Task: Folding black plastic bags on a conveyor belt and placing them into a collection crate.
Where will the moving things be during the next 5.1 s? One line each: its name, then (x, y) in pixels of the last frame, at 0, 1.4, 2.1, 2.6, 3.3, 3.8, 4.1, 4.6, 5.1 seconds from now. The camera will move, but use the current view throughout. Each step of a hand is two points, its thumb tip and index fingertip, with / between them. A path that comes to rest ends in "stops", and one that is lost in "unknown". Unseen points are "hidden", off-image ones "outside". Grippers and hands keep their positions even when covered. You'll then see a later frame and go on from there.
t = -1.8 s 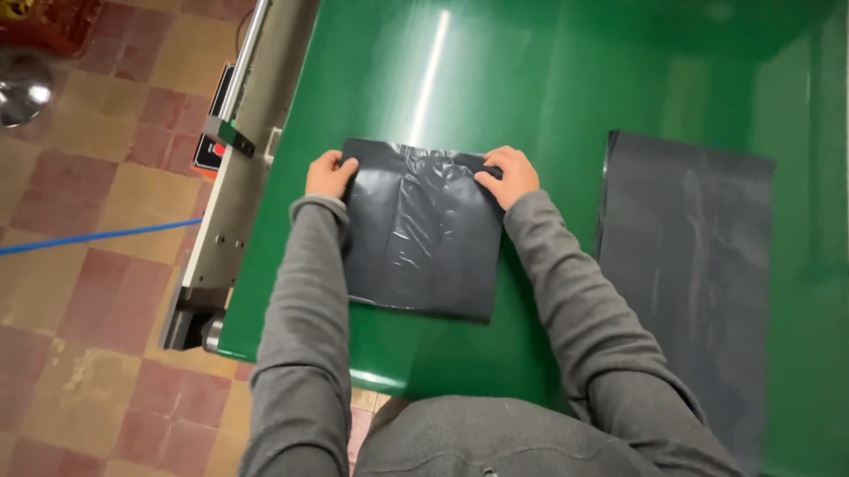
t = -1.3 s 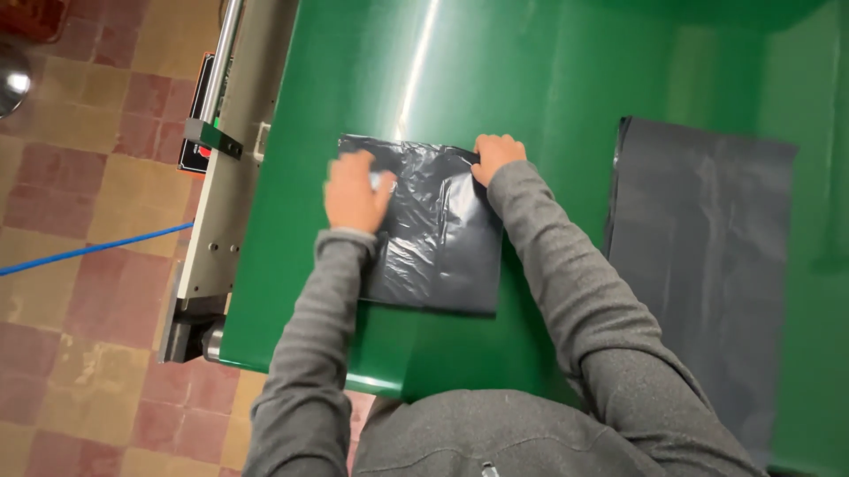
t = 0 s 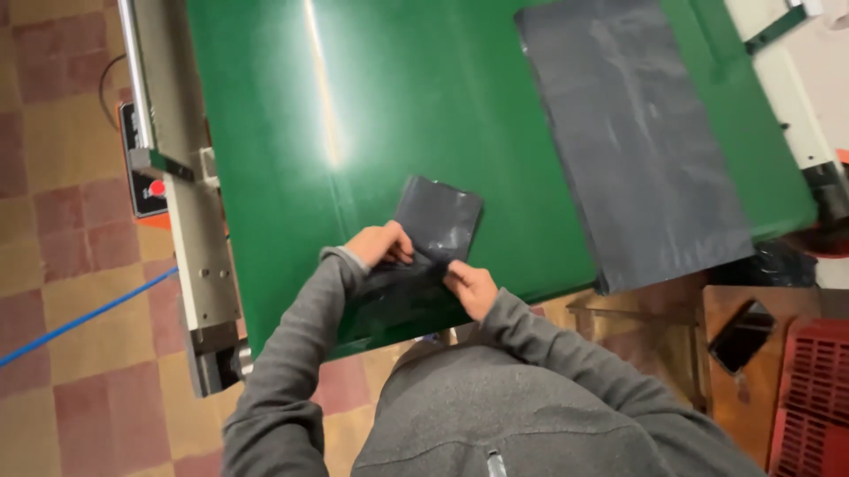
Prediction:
glossy black plastic bag: (427, 238) (407, 204) (407, 204) (407, 204) (407, 204) (407, 204) (407, 204) (409, 160) (548, 251)
matte black plastic bag: (630, 139) (585, 139) (550, 162) (563, 142) (587, 171) (620, 169) (527, 174) (449, 197) (476, 237)
left hand: (400, 235)/(402, 252) (584, 140)/(579, 145) (563, 82)/(547, 71) (532, 99)/(523, 97) (602, 127)/(596, 153) (629, 151)/(615, 144) (512, 190)/(497, 183) (417, 180)/(393, 173) (552, 256)/(558, 237)
right hand: (445, 279)/(432, 266) (741, 106)/(732, 99) (596, 58)/(597, 46) (672, 116)/(671, 106) (631, 199)/(620, 192) (654, 181)/(655, 173) (554, 190)/(562, 159) (458, 202)/(478, 168) (564, 266)/(595, 218)

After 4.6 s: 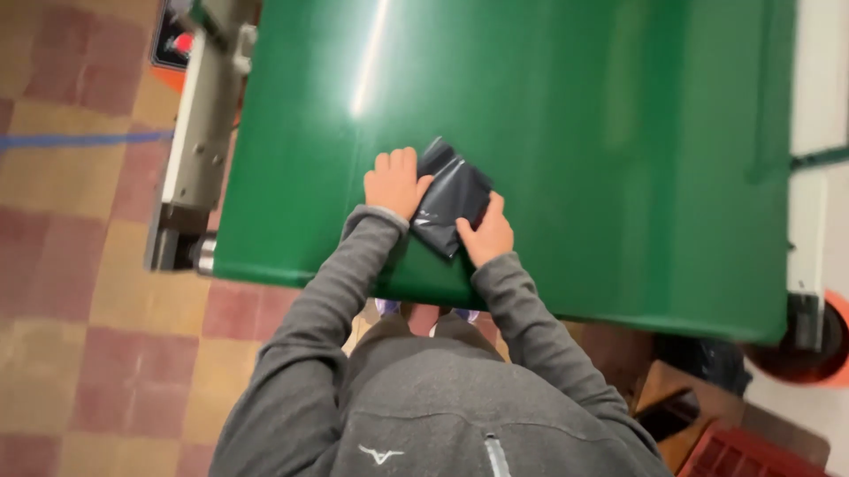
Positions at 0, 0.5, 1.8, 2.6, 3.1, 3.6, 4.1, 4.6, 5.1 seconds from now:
glossy black plastic bag: (432, 156) (532, 306) hidden hidden hidden hidden hidden hidden hidden
matte black plastic bag: (451, 205) (546, 312) outside hidden hidden hidden hidden hidden hidden
glossy black plastic bag: hidden hidden hidden hidden outside outside outside (325, 301) (359, 222)
left hand: (432, 179)/(412, 162) (534, 311)/(547, 297) outside outside (371, 427)/(367, 397) (307, 396)/(297, 345) (287, 406)/(271, 348) (245, 418)/(247, 400) (273, 149)/(269, 149)
right hand: (462, 218)/(495, 193) (540, 325)/(590, 293) outside unknown

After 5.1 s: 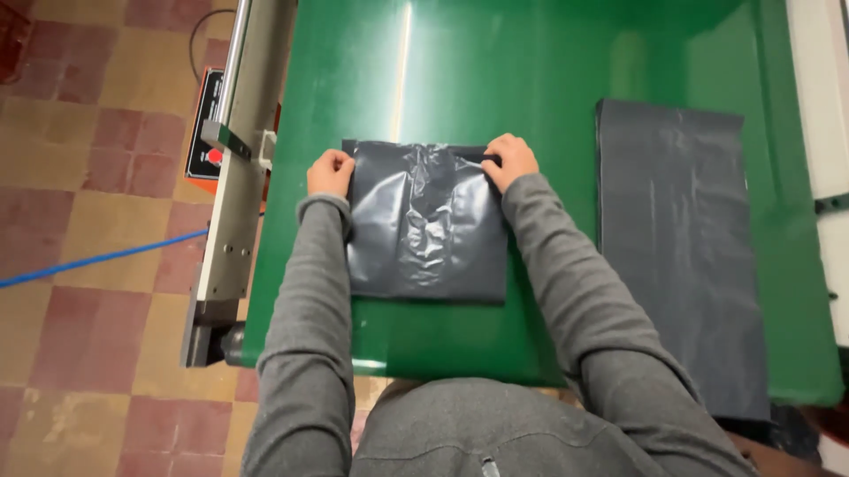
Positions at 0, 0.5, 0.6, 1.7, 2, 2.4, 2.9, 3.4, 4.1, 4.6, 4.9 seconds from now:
glossy black plastic bag: (427, 221) (425, 227) (428, 229) (416, 284) (425, 294) (426, 300) (506, 323) (529, 322) (490, 286) stops
matte black plastic bag: (683, 252) (683, 252) (683, 252) (683, 252) (683, 252) (683, 252) (683, 252) (683, 252) (768, 271) (673, 228) (672, 211)
left hand: (352, 159)/(348, 160) (359, 171)/(348, 163) (391, 183)/(382, 172) (337, 239)/(348, 230) (350, 288)/(338, 266) (352, 316)/(358, 308) (476, 317)/(475, 331) (526, 320)/(515, 299) (657, 367)/(652, 363) (599, 159)/(583, 154) (619, 154)/(604, 142)
right hand: (484, 165)/(488, 157) (476, 172)/(482, 154) (475, 174)/(480, 162) (465, 348)/(456, 339) (466, 351)/(460, 342) (468, 359)/(464, 348) (485, 376)/(477, 369) (594, 397)/(593, 372) (796, 382)/(792, 366) (715, 173)/(723, 161) (693, 167)/(699, 146)

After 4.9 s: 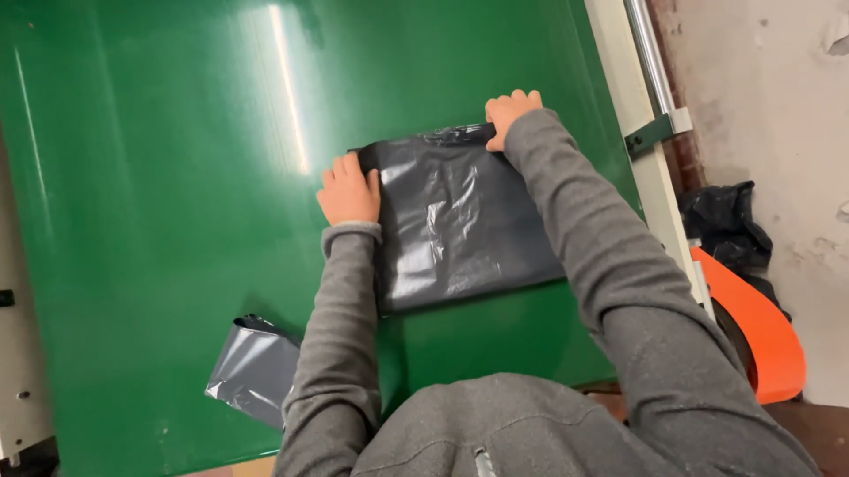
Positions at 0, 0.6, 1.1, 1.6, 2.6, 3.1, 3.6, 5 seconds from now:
glossy black plastic bag: (252, 374) (252, 374) (252, 374) (252, 374) (252, 366) (266, 382) outside hidden
matte black plastic bag: (458, 219) (464, 224) (471, 228) (481, 270) (331, 351) (319, 383) outside outside
left hand: (381, 171)/(361, 160) (339, 209)/(393, 200) (422, 298)/(421, 289) (430, 261)/(442, 285) (262, 385)/(245, 379) (268, 392)/(249, 382) outside outside
right hand: (489, 146)/(490, 118) (536, 252)/(528, 247) (480, 313)/(460, 289) (501, 320)/(503, 312) (324, 406)/(329, 374) (299, 426)/(328, 385) outside outside

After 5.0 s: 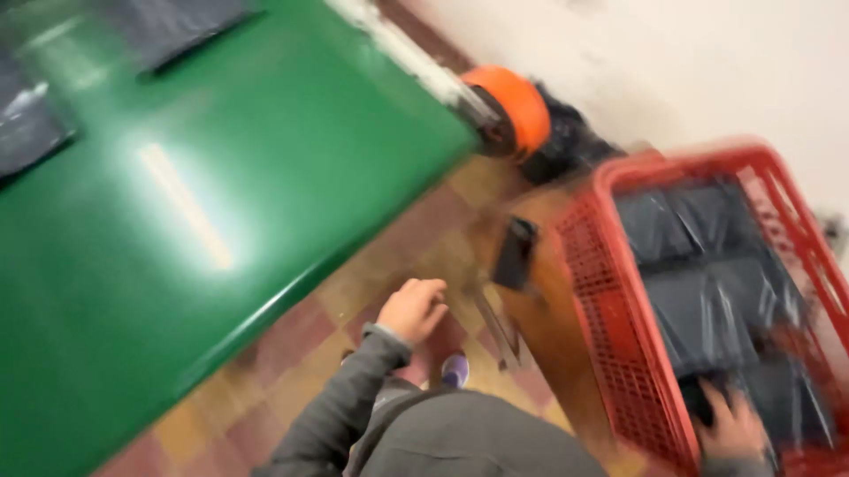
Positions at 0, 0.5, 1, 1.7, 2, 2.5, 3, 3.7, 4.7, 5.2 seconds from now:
glossy black plastic bag: (24, 117) (24, 117) (76, 300) (163, 257) (161, 260) (146, 261) (141, 305) (180, 306) (212, 289) (212, 289)
matte black plastic bag: (179, 24) (179, 24) (179, 24) (179, 24) (179, 24) (179, 24) (179, 24) (179, 24) (179, 24) (262, 30)
left hand: (442, 306)/(442, 287) (282, 347)/(254, 323) (153, 426)/(147, 412) (81, 251)/(68, 254) (83, 253)/(72, 257) (113, 259)/(144, 256) (56, 341)/(95, 316) (191, 355)/(192, 354) (362, 258)/(365, 233) (304, 165)/(306, 165)
right hand: (689, 400)/(698, 365) (401, 336)/(397, 312) (268, 345)/(243, 344) (176, 193)/(177, 181) (180, 198)/(174, 180) (166, 199)/(157, 188) (225, 296)/(208, 294) (212, 359)/(182, 354) (446, 225)/(429, 187) (416, 115)/(414, 108)

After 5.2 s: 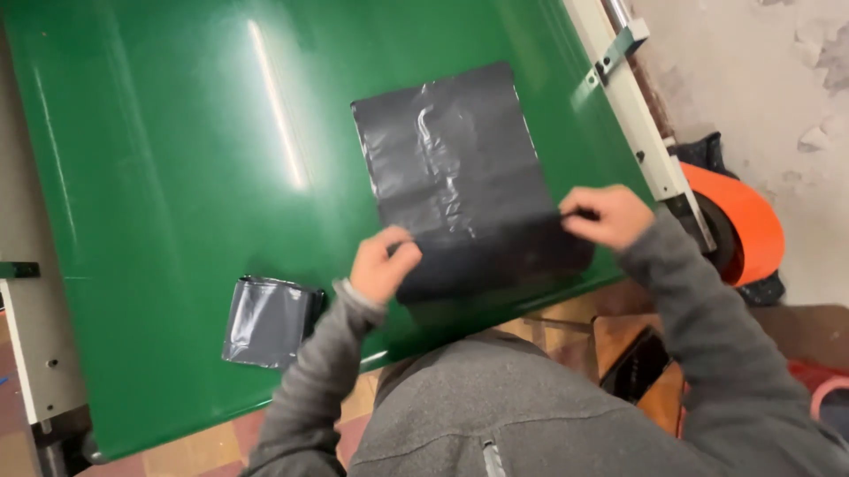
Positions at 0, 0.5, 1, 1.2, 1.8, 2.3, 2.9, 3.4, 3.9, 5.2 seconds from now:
glossy black plastic bag: (271, 322) (271, 322) (271, 322) (271, 322) (271, 322) (271, 322) (271, 322) (248, 271) (306, 324) hidden
matte black plastic bag: (464, 192) (447, 178) (441, 178) (436, 182) (455, 178) (494, 208) (514, 216) (323, 266) (339, 323) outside
left hand: (415, 249)/(414, 246) (367, 133)/(357, 139) (380, 134)/(364, 132) (344, 149)/(387, 151) (416, 236)/(409, 218) (450, 189)/(449, 219) (437, 276)/(423, 267) (236, 292)/(214, 295) (287, 319)/(274, 307) (513, 440)/(514, 420)
right hand: (566, 224)/(565, 212) (464, 97)/(464, 73) (459, 97)/(458, 82) (464, 107)/(465, 95) (493, 219)/(480, 192) (495, 271)/(482, 261) (497, 261)/(502, 240) (295, 306)/(313, 266) (296, 341)/(291, 290) outside

